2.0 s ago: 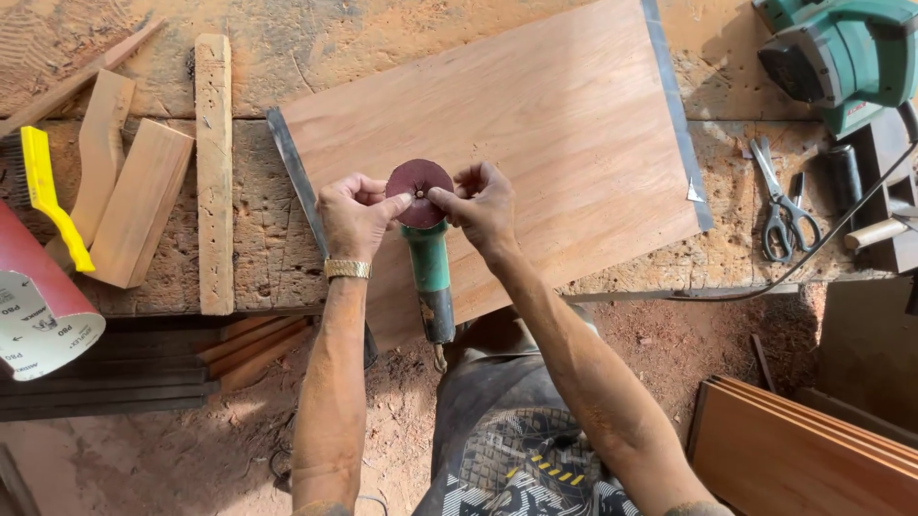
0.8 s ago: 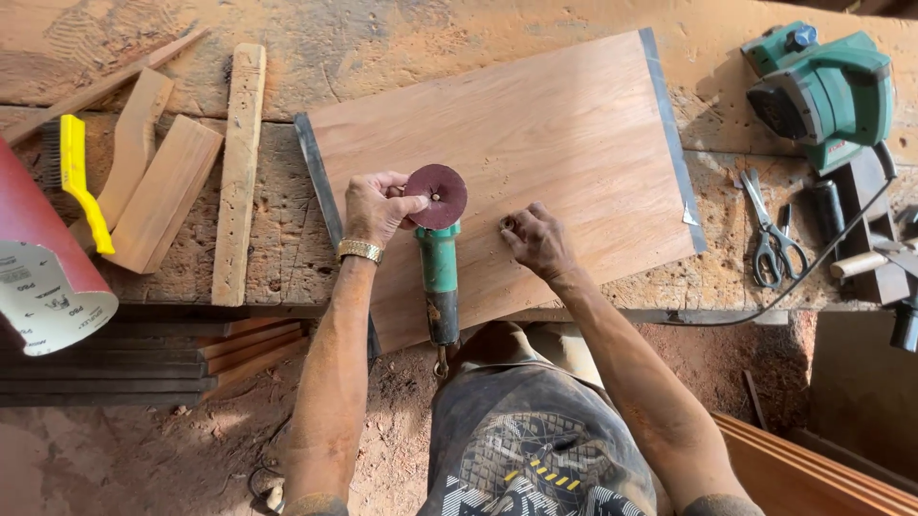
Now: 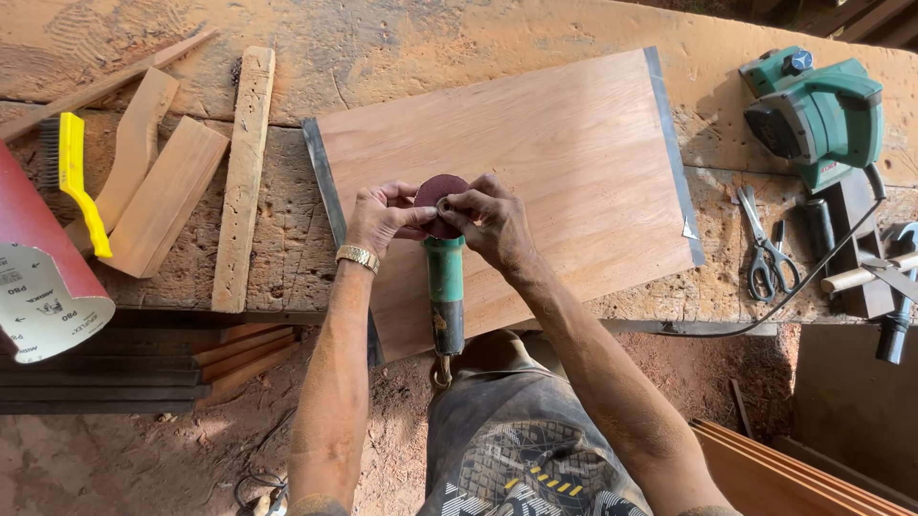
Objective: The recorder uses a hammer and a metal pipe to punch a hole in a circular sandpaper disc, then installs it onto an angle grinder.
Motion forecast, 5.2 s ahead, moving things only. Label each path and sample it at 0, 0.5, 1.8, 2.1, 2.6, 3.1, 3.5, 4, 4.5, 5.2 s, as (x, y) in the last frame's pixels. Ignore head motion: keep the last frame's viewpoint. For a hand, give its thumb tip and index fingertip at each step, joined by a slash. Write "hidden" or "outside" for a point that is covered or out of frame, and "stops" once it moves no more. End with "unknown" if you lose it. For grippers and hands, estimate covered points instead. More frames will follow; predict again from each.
green angle grinder: (445, 268) (446, 268) (481, 335) (498, 422) outside (564, 498) (574, 451) (628, 497) (654, 501) (649, 512)
maroon sandpaper disc: (443, 202) (444, 202) (436, 262) (416, 348) (468, 485) (452, 487) (527, 373) (585, 420) (593, 470) (565, 515)
left hand: (430, 208)/(424, 191) (448, 202)/(430, 197) (446, 257)/(448, 223) (437, 356)/(459, 299) (515, 476)/(597, 411) (480, 490)/(529, 421) (518, 361)/(541, 318) (607, 428)/(647, 383) outside/(674, 472) (584, 499)/(612, 481)
right hand: (444, 211)/(446, 198) (450, 215)/(456, 200) (507, 290)/(442, 304) (525, 369)/(454, 392) outside/(526, 459) outside/(507, 428) (613, 372)/(541, 424) (672, 405)/(579, 404) (652, 392)/(570, 396) (652, 441)/(571, 449)

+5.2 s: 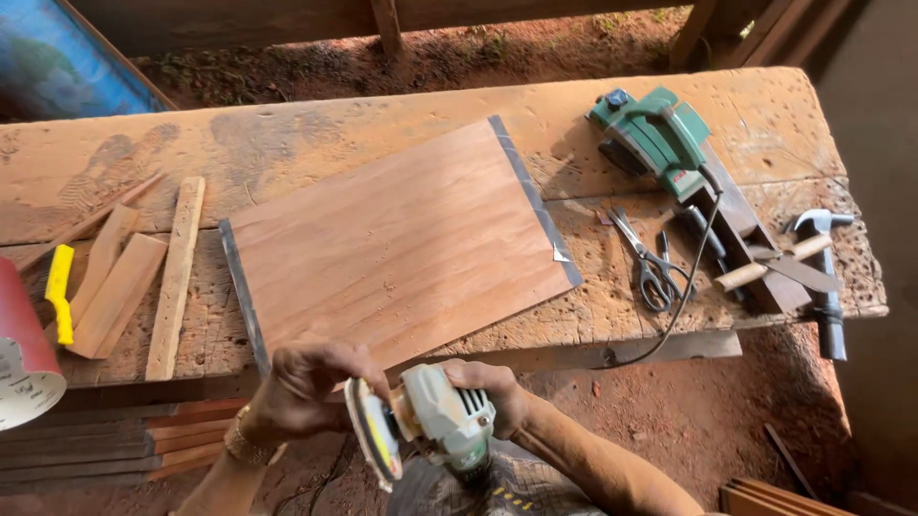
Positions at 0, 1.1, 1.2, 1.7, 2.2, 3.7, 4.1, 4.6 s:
green angle grinder: (456, 427) (457, 417) (455, 434) (449, 419) (465, 404) (519, 380) (501, 442) (506, 440)
maroon sandpaper disc: (367, 434) (364, 407) (380, 494) (355, 409) (387, 428) (476, 387) hidden hidden
left hand: (373, 413)/(376, 385) outside/(401, 509) (372, 460)/(382, 426) (387, 464)/(372, 449) (372, 407)/(385, 387) (445, 326)/(457, 337) (525, 347)/(497, 374) (543, 349)/(518, 375)
right hand: (461, 370)/(408, 396) (453, 385)/(411, 414) (458, 394)/(414, 426) (444, 382)/(401, 403) (472, 370)/(423, 394) (535, 339)/(499, 348) (526, 362)/(479, 353) (537, 357)/(498, 348)

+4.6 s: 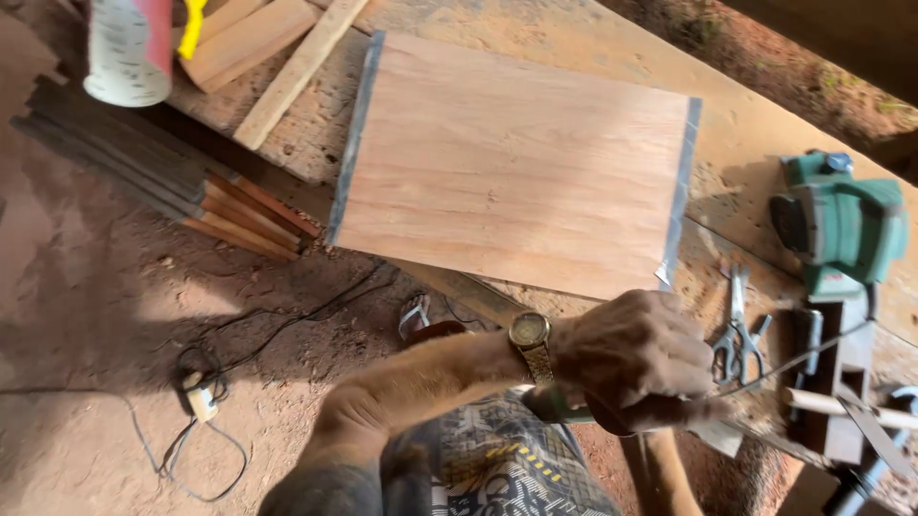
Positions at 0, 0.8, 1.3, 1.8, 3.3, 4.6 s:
green angle grinder: (559, 406) (644, 402) (599, 357) (641, 377) (599, 325) (457, 205)
maroon sandpaper disc: hidden (608, 373) (553, 336) (594, 377) (664, 273) (470, 150)
small metal flange nut: hidden hidden hidden hidden (665, 272) (471, 151)
black-handled scissors: (736, 330) (736, 330) (736, 330) (736, 330) (736, 330) (760, 336)
left hand: (715, 366)/(643, 367) (678, 328)/(618, 360) (666, 344)/(637, 359) (683, 309)/(626, 323) (578, 353)/(583, 292) (465, 252)/(431, 232)
right hand: (618, 357)/(581, 322) (639, 394)/(611, 349) (614, 351)/(573, 324) (644, 371)/(594, 326) (618, 269)/(601, 269) (741, 320)/(768, 325)

